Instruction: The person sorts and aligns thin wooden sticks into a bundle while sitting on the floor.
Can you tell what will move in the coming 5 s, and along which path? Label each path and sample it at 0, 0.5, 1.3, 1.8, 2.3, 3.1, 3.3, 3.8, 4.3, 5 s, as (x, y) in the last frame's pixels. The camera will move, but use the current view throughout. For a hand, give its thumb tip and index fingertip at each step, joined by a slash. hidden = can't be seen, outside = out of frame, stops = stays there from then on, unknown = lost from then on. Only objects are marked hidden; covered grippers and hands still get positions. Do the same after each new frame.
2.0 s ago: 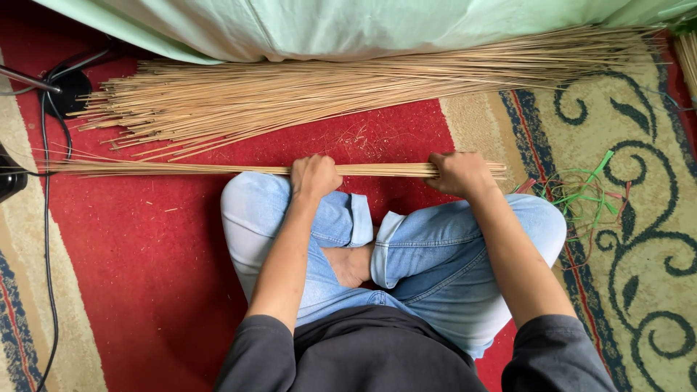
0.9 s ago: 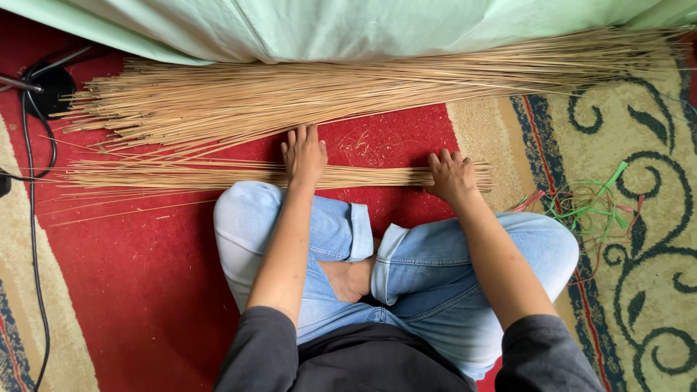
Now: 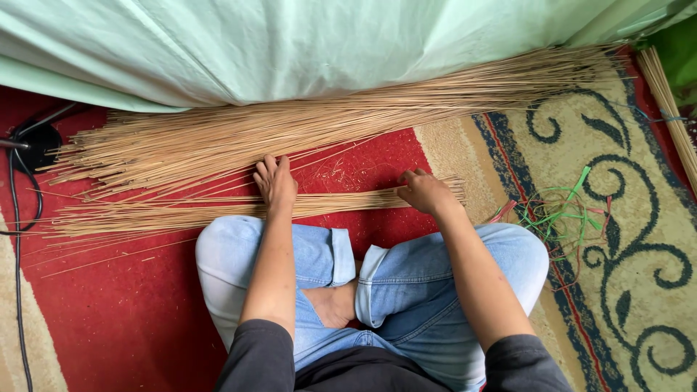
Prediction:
thin wooden stick: (256, 179) (279, 187) (474, 186) (533, 177) (576, 159) (246, 13) (99, 227) (233, 232) (221, 248) (223, 238)
left hand: (290, 181)/(286, 167) (286, 185)/(288, 180) (298, 220)/(294, 218) (277, 212)/(268, 211) (327, 230)/(322, 226) (307, 220)/(297, 206) (306, 227)/(289, 220) (302, 234)/(287, 217) (282, 229)/(274, 235) (276, 214)/(266, 222)
right hand: (398, 192)/(399, 183) (416, 151)/(407, 144) (433, 176)/(419, 185) (457, 168)/(431, 166) (359, 221)/(351, 217) (371, 213)/(377, 215) (383, 210)/(389, 209) (409, 214)/(415, 211) (406, 206)/(411, 202) (444, 186)/(453, 164)

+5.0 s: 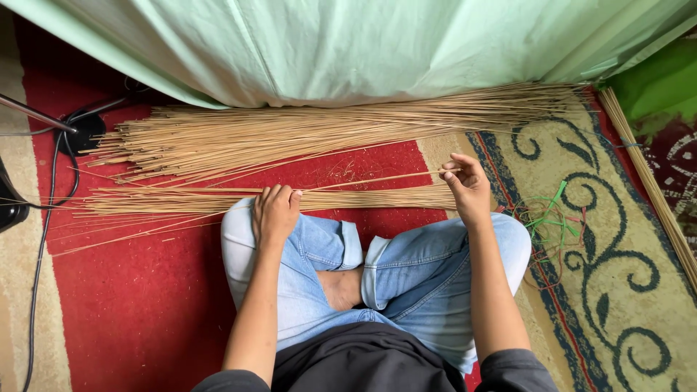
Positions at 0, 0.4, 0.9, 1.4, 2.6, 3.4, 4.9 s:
thin wooden stick: (257, 203) (265, 197) (266, 197) (268, 198) (272, 215) (277, 215) (270, 220)
left hand: (300, 193)/(290, 200) (302, 192)/(292, 199) (304, 195)/(294, 200) (303, 193)/(294, 200) (320, 201)/(306, 212) (321, 200)/(307, 211) (328, 202)/(312, 216)
right hand: (446, 173)/(454, 154) (438, 175)/(447, 152) (429, 176)/(435, 167) (430, 175)/(434, 169) (441, 165)/(436, 164) (447, 158)/(437, 163) (409, 179)/(412, 180)

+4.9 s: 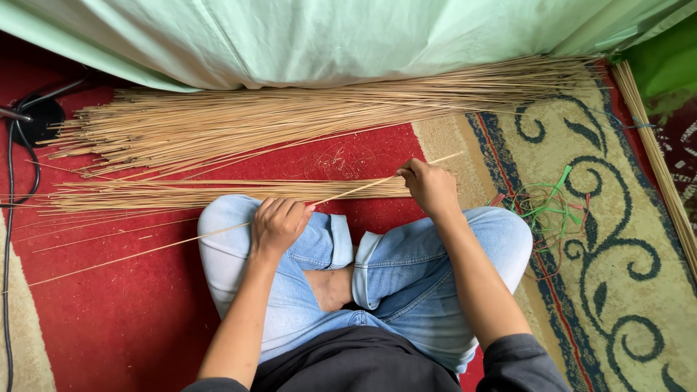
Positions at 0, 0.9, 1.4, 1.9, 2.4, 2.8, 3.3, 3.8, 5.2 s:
small bundle of thin wooden sticks: (257, 191) (257, 191) (257, 191) (257, 191) (257, 191) (257, 191) (257, 191) (260, 199) (275, 196)
thin wooden stick: (251, 223) (252, 222) (252, 222) (244, 223) (240, 210) (247, 193) hidden hidden hidden
left hand: (313, 204)/(296, 219) (310, 200)/(296, 215) (310, 201)/(296, 215) (307, 199)/(294, 213) (312, 196)/(301, 201) (312, 185)/(300, 190) (309, 197)/(303, 179) (307, 191)/(308, 185) (329, 202)/(322, 190)
right hand: (403, 172)/(407, 173) (405, 174)/(410, 154) (399, 174)/(401, 173) (401, 176)/(399, 175) (414, 162)/(411, 167) (392, 180)/(394, 179) (398, 196)/(405, 176) (403, 199)/(404, 189) (405, 193)/(404, 181)

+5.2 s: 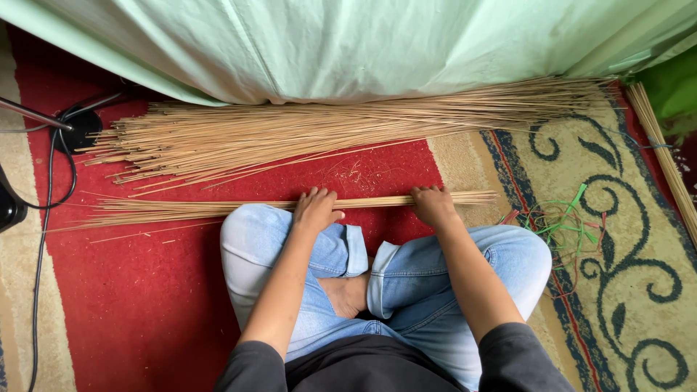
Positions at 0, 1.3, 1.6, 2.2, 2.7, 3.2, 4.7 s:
thin wooden stick: (327, 156) (399, 170) (517, 149) (540, 147) (541, 80) (263, 175) (330, 204)
left hand: (341, 213)/(335, 200) (325, 185)/(322, 184) (317, 197)/(312, 200) (324, 204)/(319, 207) (331, 206)/(327, 203) (339, 205)/(337, 192) (302, 208)/(297, 211)
right hand: (415, 206)/(415, 195) (445, 158)/(430, 157) (417, 168)/(407, 173) (411, 176)/(404, 182) (399, 182)/(388, 189) (409, 186)/(407, 180) (403, 196)/(405, 195)

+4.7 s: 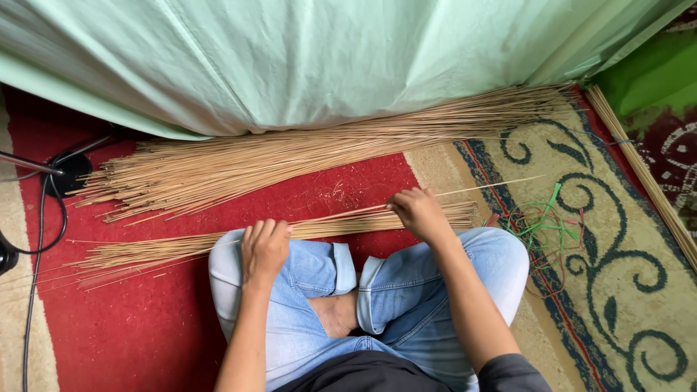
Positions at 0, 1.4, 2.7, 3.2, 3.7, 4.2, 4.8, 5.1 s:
thin wooden stick: (316, 220) (297, 217) (310, 212) (319, 209) (270, 226) (280, 227) (295, 222) (300, 221)
left hand: (291, 227)/(285, 230) (290, 221)/(288, 227) (295, 219)/(288, 228) (290, 217)/(285, 224) (299, 221)/(292, 229) (311, 222)/(298, 230) (309, 222)/(293, 231) (305, 221)/(292, 230)
right hand: (388, 208)/(390, 207) (402, 202)/(404, 197) (405, 198)/(407, 195) (408, 203)/(405, 199) (398, 207)/(398, 203) (392, 208)/(393, 209) (404, 206)/(408, 205) (399, 204)/(399, 206)

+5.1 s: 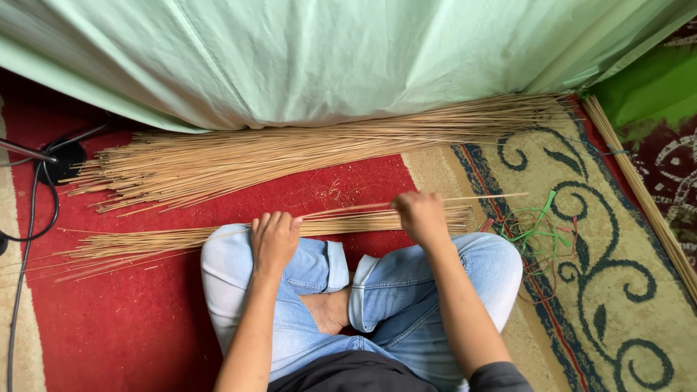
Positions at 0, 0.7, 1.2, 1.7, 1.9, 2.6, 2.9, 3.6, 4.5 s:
thin wooden stick: (296, 219) (262, 223) (264, 225) (264, 223) (261, 222) (286, 218) (274, 221) hidden hidden
left hand: (301, 219)/(288, 227) (299, 218)/(286, 224) (312, 226)/(297, 230) (316, 226)/(299, 232) (302, 218)/(286, 225) (300, 217)/(290, 225) (302, 218)/(292, 223) (291, 219)/(290, 221) (317, 229)/(309, 213)
right hand: (396, 205)/(395, 207) (387, 210)/(391, 211) (379, 215)/(382, 212) (381, 215)/(384, 213) (394, 202)/(394, 201) (390, 207)/(391, 204) (397, 210)/(398, 208) (400, 208)/(397, 207) (403, 224)/(402, 212)

